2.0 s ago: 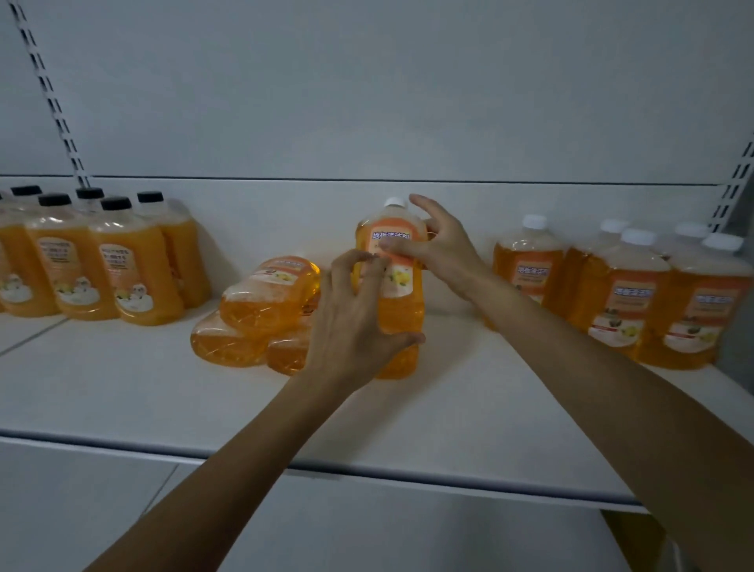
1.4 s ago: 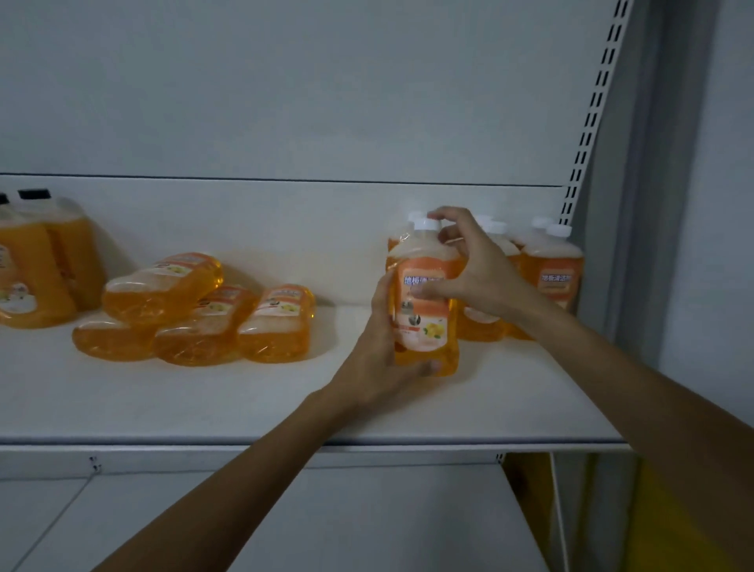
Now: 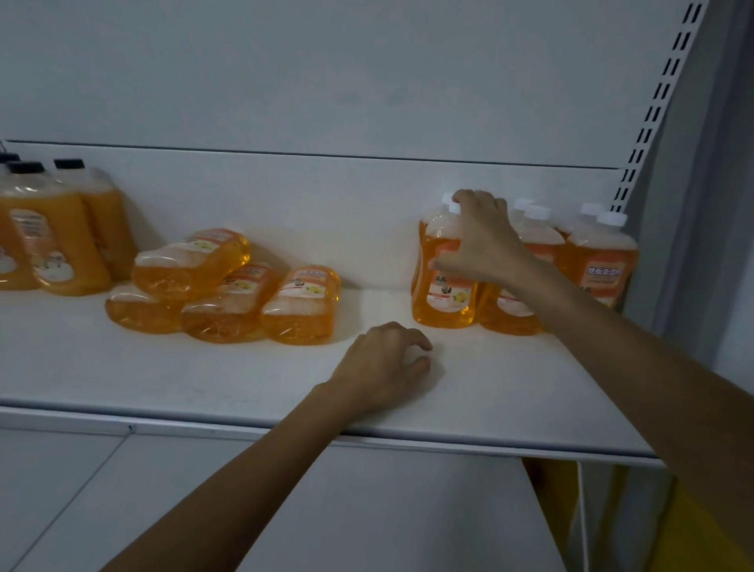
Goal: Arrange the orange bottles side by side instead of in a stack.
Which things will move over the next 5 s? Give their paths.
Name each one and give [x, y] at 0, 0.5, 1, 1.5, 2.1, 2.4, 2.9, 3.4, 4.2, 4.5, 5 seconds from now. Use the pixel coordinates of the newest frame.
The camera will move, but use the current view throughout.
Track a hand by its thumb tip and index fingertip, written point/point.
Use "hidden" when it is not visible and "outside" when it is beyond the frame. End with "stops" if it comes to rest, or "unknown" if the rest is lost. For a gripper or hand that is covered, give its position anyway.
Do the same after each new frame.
orange floor cleaner bottle with white cap: [303, 304] [303, 304] [297, 295] [321, 270] [338, 251] [354, 245] [336, 238] stops
orange floor cleaner bottle with white cap: [191, 264] [191, 264] [191, 264] [191, 264] [191, 264] [191, 264] [191, 264] [194, 258] [317, 247] [364, 277] [369, 261]
left hand: [429, 352]/[431, 341] [319, 321]/[293, 271] [315, 324]/[295, 257] [353, 325]/[332, 271] [359, 338]/[342, 313] [356, 338]/[343, 319] [300, 292]/[301, 279] [205, 267]/[175, 233] [349, 306]/[283, 207] [394, 343]/[335, 236] [348, 352]/[345, 327]
right hand: [432, 260]/[451, 193] [300, 256]/[331, 251] [293, 269]/[310, 263] [322, 273]/[343, 181] [359, 260]/[364, 193] [382, 245]/[379, 182] [346, 227]/[364, 169] [209, 224]/[238, 243] [308, 222]/[332, 146] [350, 277]/[362, 197] [366, 261]/[375, 188]

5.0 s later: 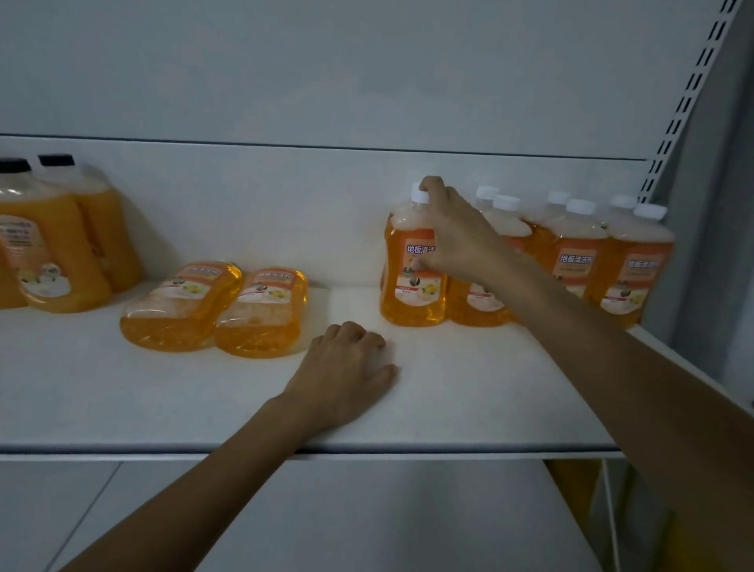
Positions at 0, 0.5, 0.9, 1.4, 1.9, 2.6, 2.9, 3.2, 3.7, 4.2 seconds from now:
orange floor cleaner bottle with white cap: [263, 313] [263, 313] [263, 313] [263, 297] [316, 279] [336, 246] [329, 241] stops
orange floor cleaner bottle with white cap: [181, 307] [181, 307] [181, 307] [181, 307] [181, 307] [181, 307] [164, 303] [188, 302] [238, 328] [316, 287]
left hand: [399, 360]/[387, 332] [383, 347]/[381, 320] [294, 307]/[267, 288] [272, 299]/[222, 260] [340, 328]/[313, 293] [327, 327]/[322, 300] [228, 289]/[213, 267] [237, 311]/[195, 275] [258, 340]/[221, 297] [329, 338]/[294, 310]
right hand: [408, 262]/[415, 183] [412, 252]/[418, 176] [280, 259]/[307, 229] [251, 270]/[283, 257] [314, 285]/[298, 190] [339, 242]/[334, 168] [322, 215]/[321, 150] [267, 274]/[279, 266] [219, 293]/[256, 285] [306, 292]/[307, 189]

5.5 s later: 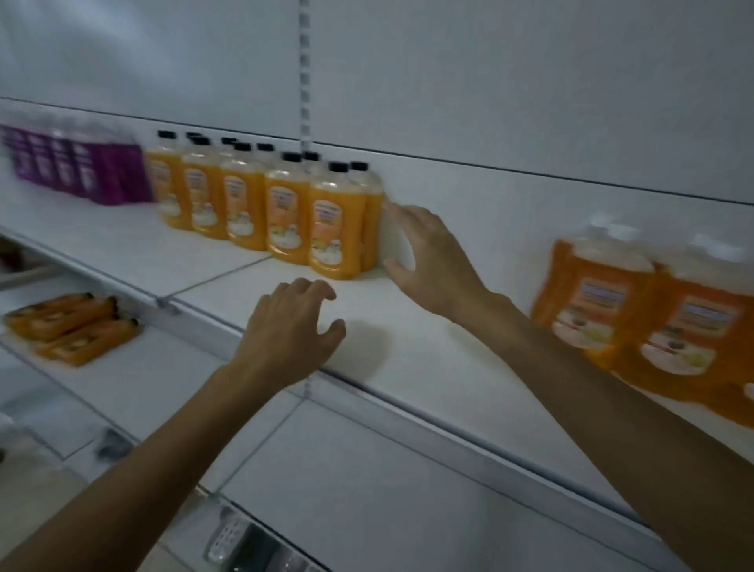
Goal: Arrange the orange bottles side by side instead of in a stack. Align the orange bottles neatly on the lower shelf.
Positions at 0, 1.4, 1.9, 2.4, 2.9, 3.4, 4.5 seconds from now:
slim orange bottle with black cap: [47, 309] [47, 309] [47, 309] [38, 309] [57, 317] [59, 317] [75, 278]
slim orange bottle with black cap: [73, 318] [73, 318] [73, 318] [73, 318] [73, 318] [77, 309] [86, 303]
slim orange bottle with black cap: hidden hidden hidden [29, 302] [57, 310] [80, 309] [78, 330]
slim orange bottle with black cap: hidden hidden [51, 317] [51, 317] [51, 317] [77, 319] [69, 320]
slim orange bottle with black cap: [97, 341] [97, 341] [97, 341] [95, 341] [113, 345] [132, 336] [132, 336]
left hand: [346, 316]/[335, 286] outside outside [28, 307]/[41, 305] [47, 314]/[72, 324] [55, 324]/[80, 323] [25, 337]/[43, 323]
right hand: [385, 256]/[386, 200] [1, 295]/[13, 291] [49, 316]/[64, 320] [60, 332]/[97, 335] [81, 321]/[126, 335] [84, 306]/[100, 307] [79, 289]/[103, 279]

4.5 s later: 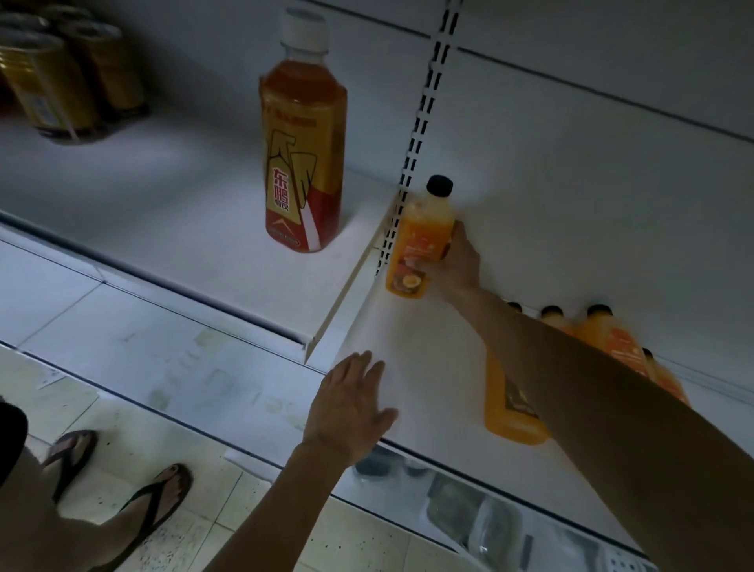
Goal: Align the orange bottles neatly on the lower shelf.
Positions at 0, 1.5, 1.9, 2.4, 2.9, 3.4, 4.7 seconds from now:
slim orange bottle with black cap: [421, 241] [444, 211] stops
slim orange bottle with black cap: [610, 342] [635, 360] [515, 339] [424, 273] [413, 253] stops
slim orange bottle with black cap: [514, 383] [514, 383] [514, 383] [514, 383] [514, 383] [514, 383] [498, 318]
left hand: [401, 400]/[382, 349] [685, 435]/[580, 351] [499, 408]/[478, 339] [395, 399]/[377, 354] [401, 395]/[385, 355] [453, 390]/[424, 360] [468, 394]/[441, 327]
right hand: [407, 260]/[437, 230] [632, 368]/[595, 353] [515, 344]/[547, 263] [416, 279]/[441, 223] [402, 259]/[440, 217] [491, 312]/[515, 297] [482, 304]/[507, 225]

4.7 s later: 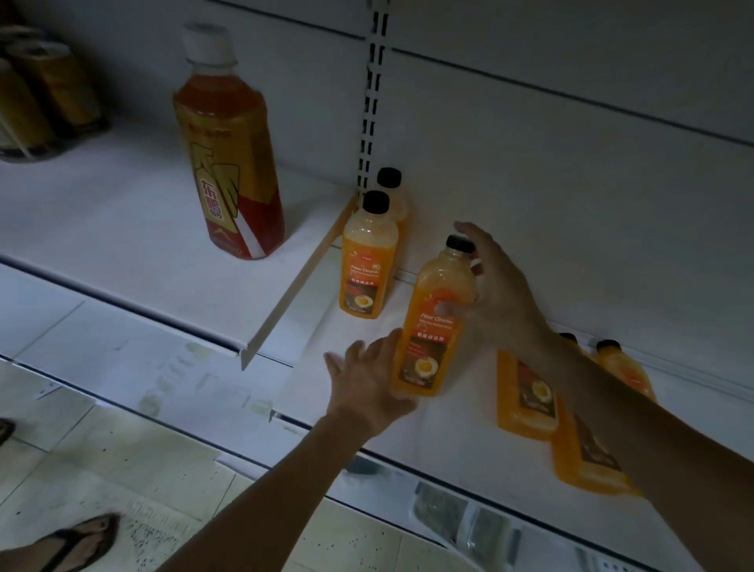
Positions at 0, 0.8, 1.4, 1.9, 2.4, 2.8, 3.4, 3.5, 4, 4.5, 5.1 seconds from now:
slim orange bottle with black cap: [434, 318] [422, 250] [443, 230] stops
slim orange bottle with black cap: [527, 383] [527, 383] [519, 383] [495, 404] [435, 340] [420, 310] [413, 273] stops
slim orange bottle with black cap: [586, 425] [586, 425] [586, 425] [586, 425] [586, 425] [586, 425] [586, 425] [586, 425] [586, 425] [611, 427] [527, 417]
left hand: [424, 393]/[400, 327] [396, 425]/[380, 352] [487, 445]/[456, 383] [519, 449]/[484, 390] [440, 401]/[408, 343] [405, 403]/[379, 353] [405, 417]/[393, 357] [404, 417]/[394, 357] [396, 458]/[393, 397] [538, 441]/[502, 392] [514, 441]/[485, 365]
right hand: [432, 303]/[454, 224] [435, 243]/[441, 191] [498, 339]/[514, 319] [476, 370]/[506, 339] [426, 348]/[457, 282] [416, 312]/[443, 256] [410, 277]/[439, 225] [411, 275]/[439, 224] [519, 339]/[555, 305] [541, 385]/[567, 348] [486, 383]/[519, 348]

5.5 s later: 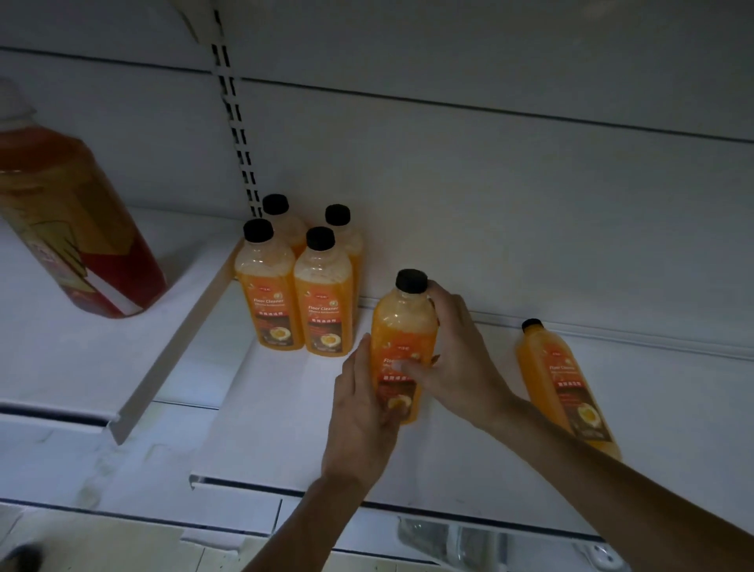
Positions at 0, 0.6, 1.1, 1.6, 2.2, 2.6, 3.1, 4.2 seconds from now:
slim orange bottle with black cap: [403, 348] [368, 281] [372, 275] [392, 266] stops
slim orange bottle with black cap: [565, 389] [565, 389] [565, 389] [574, 394] [495, 437] [425, 391] [348, 357] [367, 301]
left hand: [414, 395]/[376, 331] [378, 437]/[351, 377] [375, 434]/[350, 378] [443, 429]/[429, 377] [515, 463]/[461, 408] [444, 439]/[404, 368] [363, 433]/[336, 386] [351, 435]/[330, 385]
right hand: [389, 356]/[416, 281] [368, 283]/[405, 232] [376, 277]/[400, 224] [525, 347]/[545, 310] [444, 399]/[480, 354] [395, 373]/[432, 318] [353, 359]/[381, 295] [375, 306]/[399, 252]

